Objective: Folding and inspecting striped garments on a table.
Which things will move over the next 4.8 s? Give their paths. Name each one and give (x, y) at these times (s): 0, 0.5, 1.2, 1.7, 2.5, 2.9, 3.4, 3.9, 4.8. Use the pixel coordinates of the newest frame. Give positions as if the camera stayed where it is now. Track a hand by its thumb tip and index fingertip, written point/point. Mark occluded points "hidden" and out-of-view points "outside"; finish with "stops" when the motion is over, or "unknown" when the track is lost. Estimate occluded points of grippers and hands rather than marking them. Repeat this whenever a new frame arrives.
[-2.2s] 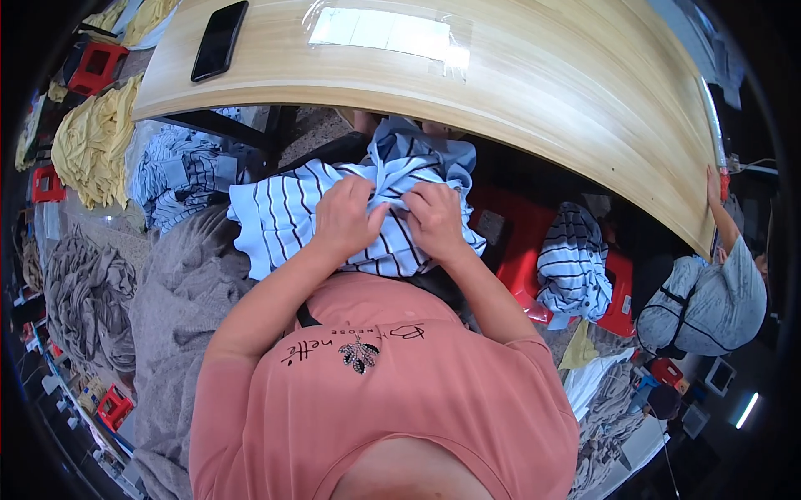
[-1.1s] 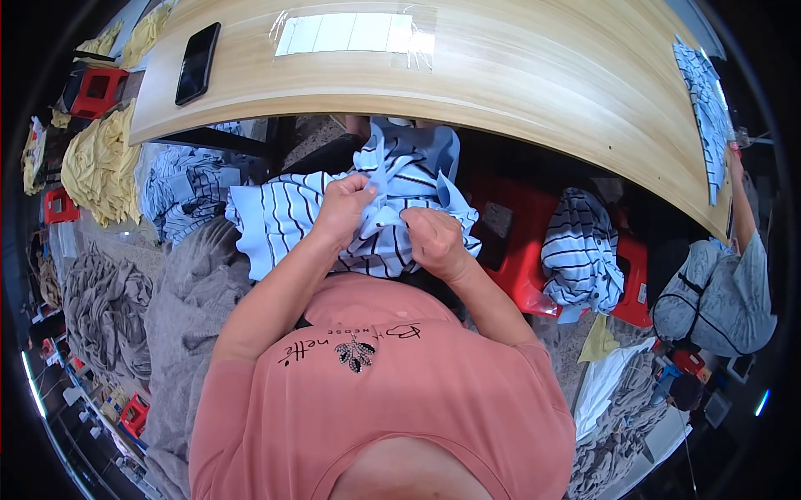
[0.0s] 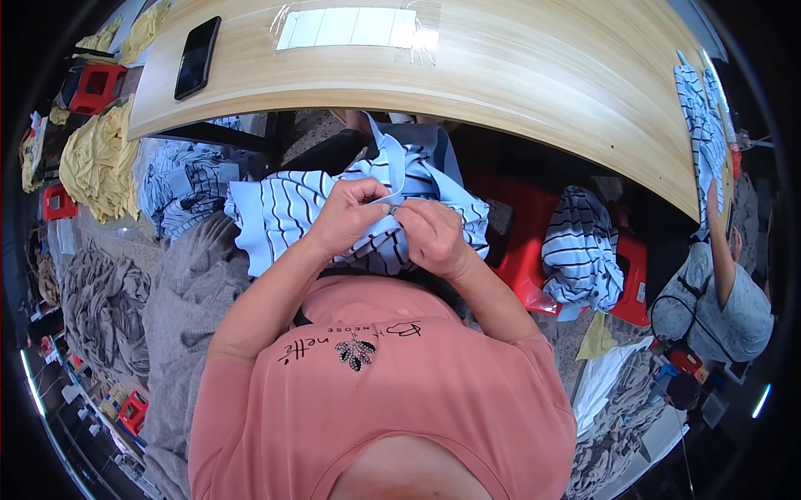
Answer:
left hand: (390, 211)/(392, 208) (380, 204)/(383, 208) (365, 197)/(368, 193) (365, 198)/(369, 194) (383, 194)/(376, 182) (390, 179)/(392, 181) (399, 186)/(397, 188) (398, 191)/(394, 186) (386, 200)/(385, 201)
right hand: (408, 224)/(402, 212) (401, 220)/(394, 214) (388, 198)/(382, 188) (388, 198)/(377, 188) (408, 208)/(407, 207) (417, 214)/(408, 205) (416, 220)/(407, 207) (421, 213)/(411, 202) (413, 206)/(399, 202)

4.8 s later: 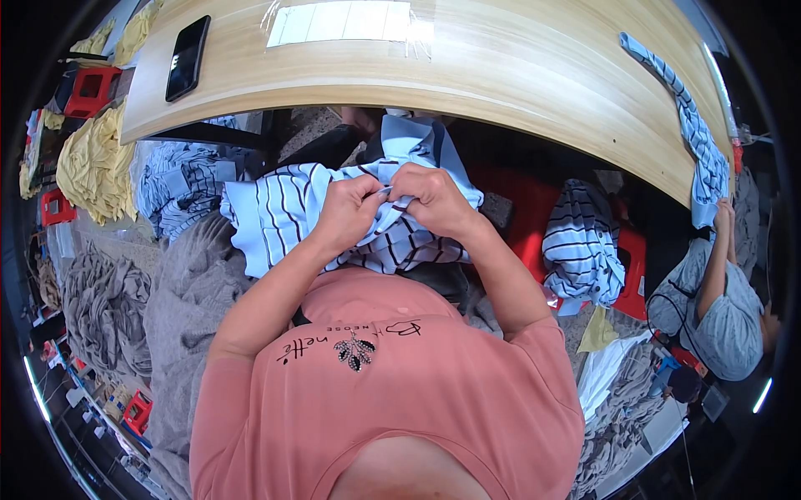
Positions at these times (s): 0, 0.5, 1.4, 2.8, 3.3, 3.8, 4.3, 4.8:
left hand: (383, 196)/(382, 197) (378, 188)/(376, 188) (393, 179)/(383, 170) (417, 193)/(410, 200) (399, 200)/(397, 204) (392, 205)/(392, 202) (375, 195)/(377, 192) (369, 193)/(371, 189)
right hand: (410, 202)/(396, 199) (408, 196)/(394, 183) (425, 210)/(415, 197) (434, 220)/(428, 206) (425, 220)/(414, 212) (420, 218)/(406, 206) (403, 209)/(392, 194) (396, 201)/(388, 188)

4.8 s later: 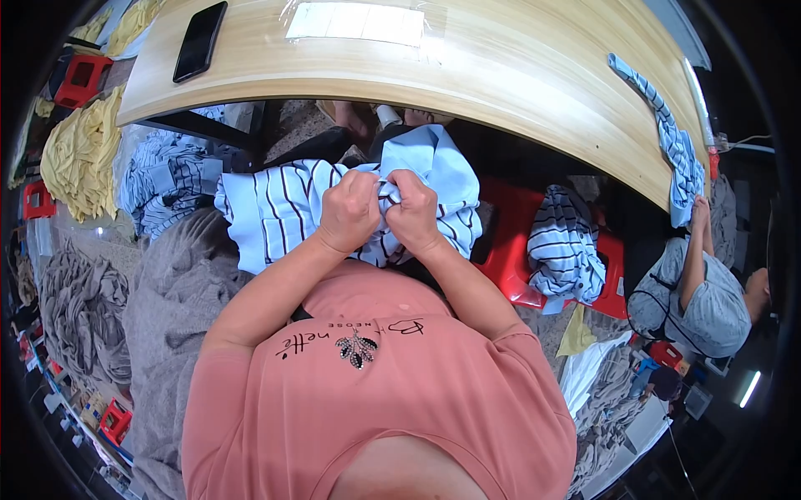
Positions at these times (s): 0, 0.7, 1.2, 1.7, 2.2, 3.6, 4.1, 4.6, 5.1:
light blue striped collared shirt: (350, 204) (352, 204) (346, 207) (137, 218) (121, 268) (165, 176) stops
left hand: (374, 186)/(376, 182) (374, 187)/(379, 184) (388, 240)/(387, 224) unknown
right hand: (397, 196)/(391, 182) (394, 197)/(388, 181) (335, 287)/(336, 280) (369, 259)/(367, 247) (378, 242)/(374, 233) (386, 181)/(389, 168) stops

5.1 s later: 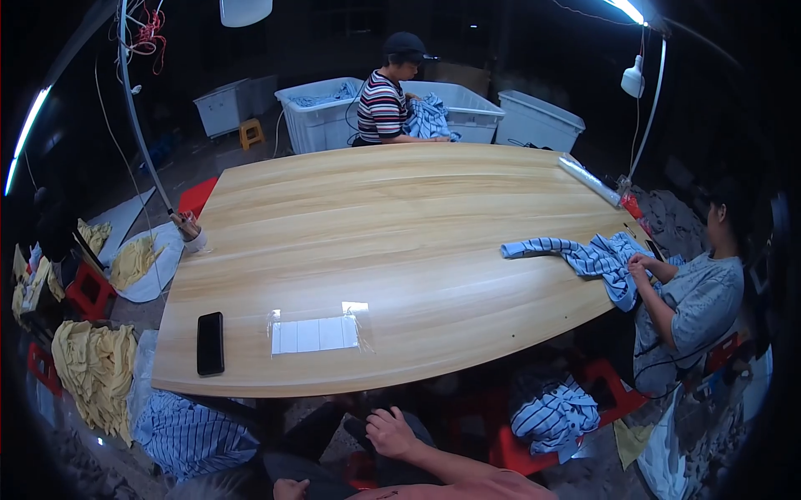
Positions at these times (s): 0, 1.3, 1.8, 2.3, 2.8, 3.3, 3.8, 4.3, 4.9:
left hand: (306, 483)/(304, 494) (306, 485)/(303, 495) (306, 484)/(303, 495) (306, 484)/(301, 494) (306, 482)/(302, 493) (305, 483)/(303, 495) outside/(223, 440) outside/(154, 380) unknown

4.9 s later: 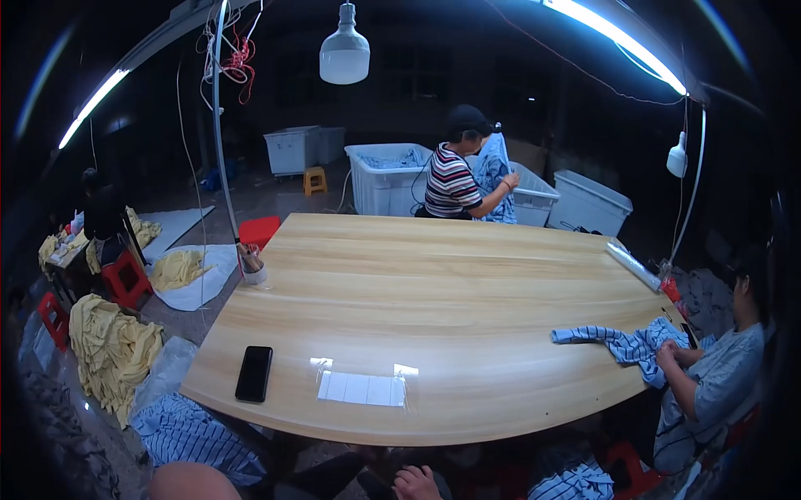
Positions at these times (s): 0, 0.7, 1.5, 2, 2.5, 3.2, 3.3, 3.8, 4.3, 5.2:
right hand: (395, 490)/(398, 484) (390, 484)/(393, 478) outside outside outside outside outside outside outside outside/(383, 499)

